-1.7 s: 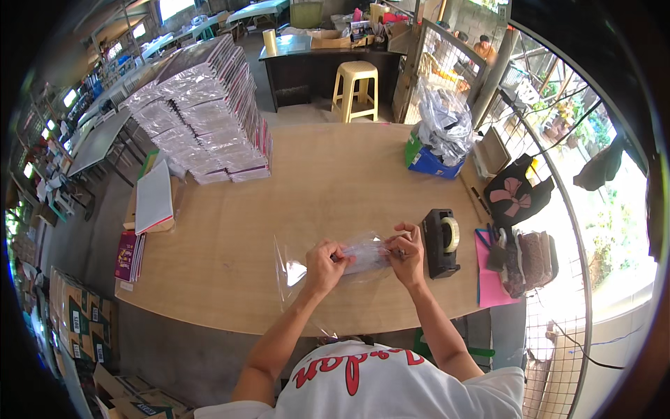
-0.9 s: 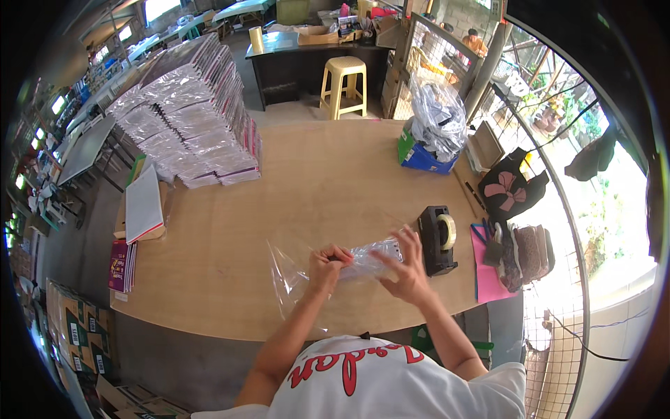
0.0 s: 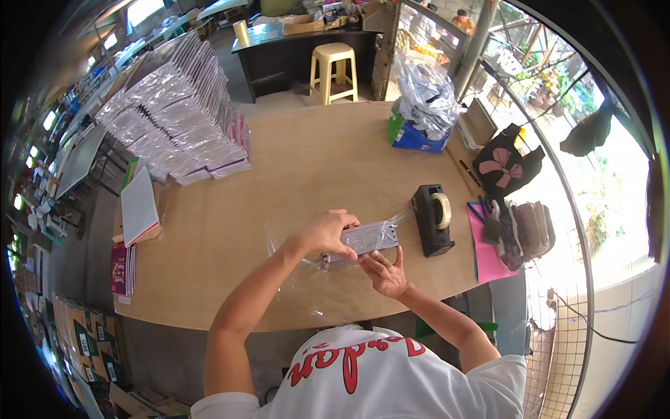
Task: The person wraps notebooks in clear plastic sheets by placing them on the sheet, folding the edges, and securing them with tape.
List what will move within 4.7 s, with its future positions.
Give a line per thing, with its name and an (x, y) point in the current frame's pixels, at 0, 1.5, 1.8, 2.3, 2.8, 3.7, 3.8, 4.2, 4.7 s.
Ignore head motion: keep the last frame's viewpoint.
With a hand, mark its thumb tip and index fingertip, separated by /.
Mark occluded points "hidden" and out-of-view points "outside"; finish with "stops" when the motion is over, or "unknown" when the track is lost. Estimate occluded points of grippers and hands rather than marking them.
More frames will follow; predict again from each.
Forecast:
plastic-wrapped notebook bundle: (364, 241) (358, 246) (284, 103) (126, 70) (166, 69) stops
stack of spiral notebooks with purple and dark covers: (122, 269) (122, 269) (122, 269) (122, 269) (132, 268) (171, 317) (174, 318) (301, 272) (389, 235)
left hand: (349, 254)/(357, 225) (374, 264)/(382, 220) (231, 279)/(166, 231) (141, 298)/(120, 288) (117, 271)/(116, 271) (159, 323)/(169, 321) (166, 323)/(178, 322) (259, 306)/(253, 291) (362, 294)/(328, 258)
right hand: (373, 270)/(359, 261) (383, 263)/(395, 208) (298, 136)/(298, 78) (130, 77)/(114, 54) (136, 263)/(144, 259) (174, 309)/(155, 291) (173, 315)/(150, 302) (299, 302)/(312, 259) (396, 262)/(415, 227)

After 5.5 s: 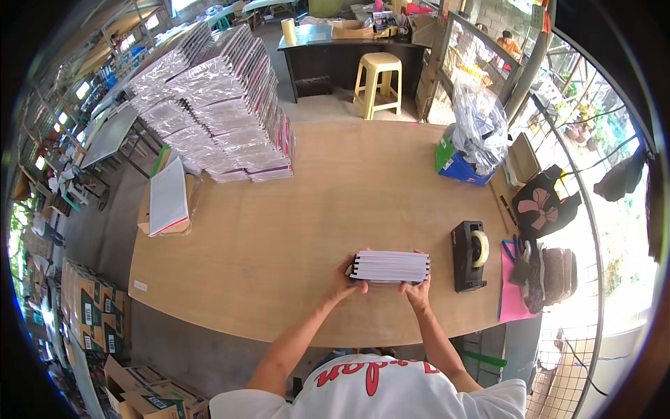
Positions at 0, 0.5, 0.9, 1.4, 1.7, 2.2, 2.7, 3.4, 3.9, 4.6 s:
stack of spiral notebooks with purple and dark covers: (389, 267) (392, 268) (384, 264) (379, 258) (383, 255) (381, 265) stops
clear plastic sheet: hidden hidden hidden hidden hidden (346, 298) (358, 307) (374, 255) (370, 245) (374, 252)
left hand: (370, 290)/(362, 249) (376, 283)/(361, 255) (364, 278)/(367, 280) (364, 272)/(369, 278) (372, 272)/(374, 277) (367, 305)/(368, 294) (329, 320)/(334, 316) (388, 299)/(389, 278) (386, 300)/(389, 277) (382, 268)/(370, 258)
right hand: (395, 291)/(419, 254) (405, 276)/(418, 253) (374, 235)/(389, 233) (366, 235)/(381, 230) (369, 236)/(384, 227) (379, 313)/(381, 302) (434, 327)/(429, 323) (436, 245)/(438, 243) (312, 205)/(304, 194) (386, 225)/(382, 221)

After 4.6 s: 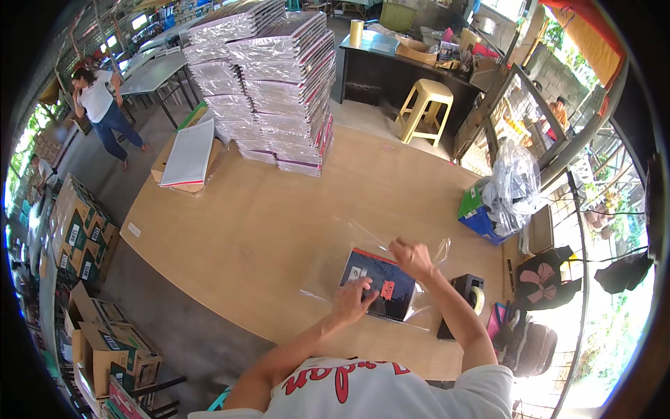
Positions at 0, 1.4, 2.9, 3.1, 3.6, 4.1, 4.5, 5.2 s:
stack of spiral notebooks with purple and dark covers: (378, 285) (378, 285) (378, 285) (378, 285) (378, 285) (378, 285) (378, 285) (377, 299)
clear plastic sheet: (377, 277) (374, 287) (378, 298) (379, 298) (380, 298) (377, 298) (378, 297) (374, 294)
left hand: (379, 294)/(371, 281) (371, 309)/(372, 289) (350, 314)/(360, 306) (365, 310)/(377, 298) (362, 317)/(377, 303) (361, 323)/(375, 303) (364, 317)/(375, 295) (358, 306)/(353, 297)
right hand: (397, 254)/(394, 250) (385, 280)/(379, 269) (353, 317)/(375, 293) (359, 324)/(381, 302) (466, 328)/(464, 332) (441, 336)/(442, 330) (377, 300)/(414, 282) (373, 283)/(393, 263)

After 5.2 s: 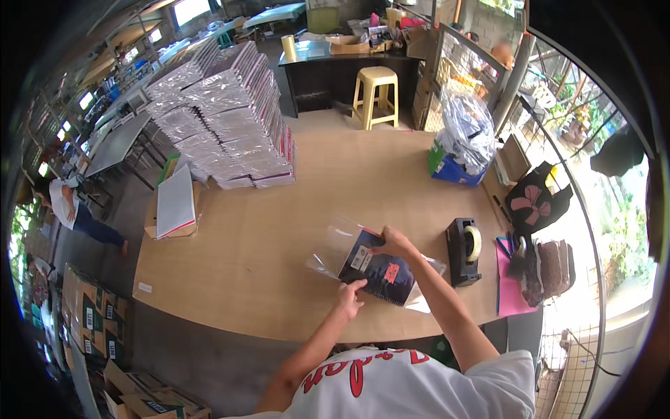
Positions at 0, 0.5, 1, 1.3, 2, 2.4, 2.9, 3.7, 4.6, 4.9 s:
stack of spiral notebooks with purple and dark covers: (379, 269) (378, 265) (380, 261) (381, 260) (381, 266) (383, 263) (383, 267) (374, 264) (386, 255) (389, 257)
left hand: (364, 282)/(357, 277) (365, 289)/(340, 244) (364, 286)/(358, 263) (367, 277)/(347, 251) (368, 285)/(365, 266) (357, 303)/(373, 265) (348, 304)/(383, 275) (361, 309)/(367, 270) (356, 297)/(373, 266) (359, 296)/(377, 267)
right hand: (370, 257)/(382, 234) (384, 284)/(400, 249) (381, 284)/(390, 260) (397, 281)/(419, 244) (418, 234)/(425, 223) (435, 253)/(421, 247) (391, 259)/(391, 253) (374, 258)/(394, 199) (473, 268)/(473, 272) (464, 287)/(460, 286)

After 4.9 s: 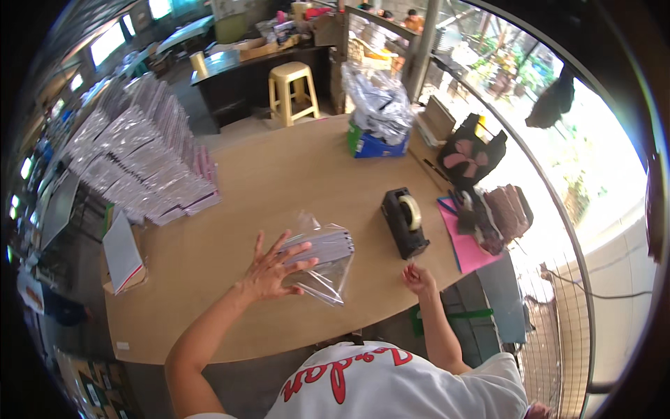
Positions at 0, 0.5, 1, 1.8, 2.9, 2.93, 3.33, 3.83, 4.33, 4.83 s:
left hand: (306, 296)/(314, 263) (304, 297)/(316, 264) (306, 229)/(289, 195) (308, 280)/(287, 244) (312, 253)/(300, 250) (312, 253)/(300, 248) (306, 252)/(292, 229) (304, 257)/(304, 255) (308, 257)/(302, 237) (308, 253)/(307, 251)
right hand: (416, 257)/(412, 257) (306, 245)/(307, 190) (345, 272)/(333, 247) (338, 276)/(341, 231) (333, 247)/(339, 242) (333, 247)/(339, 241) (334, 241)/(332, 233) (342, 258)/(333, 222) (329, 246)/(326, 218) (325, 262)/(319, 257)

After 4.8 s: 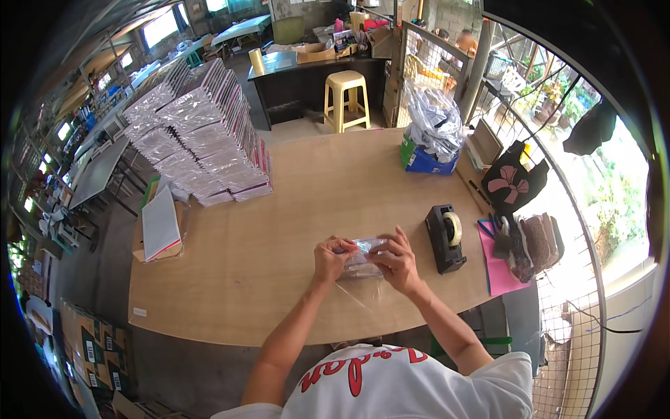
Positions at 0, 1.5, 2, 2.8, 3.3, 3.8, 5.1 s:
stack of spiral notebooks with purple and dark covers: (362, 258) (365, 254) (370, 255) (335, 290) (339, 290) (339, 290) (338, 278)
clear plastic sheet: (362, 259) (365, 258) (371, 257) (337, 282) (337, 286) (337, 286) (336, 278)
left hand: (356, 252)/(356, 249) (359, 267)/(362, 239) (376, 267)/(373, 233) (342, 286)/(306, 255) (314, 263)/(318, 255) (315, 269)/(319, 252) (346, 275)/(317, 264)
right hand: (372, 261)/(369, 255) (418, 277)/(414, 281) (363, 281)/(371, 293) (359, 286)/(356, 271) (380, 268)/(364, 260) (396, 250)/(380, 232) (357, 285)/(356, 279)

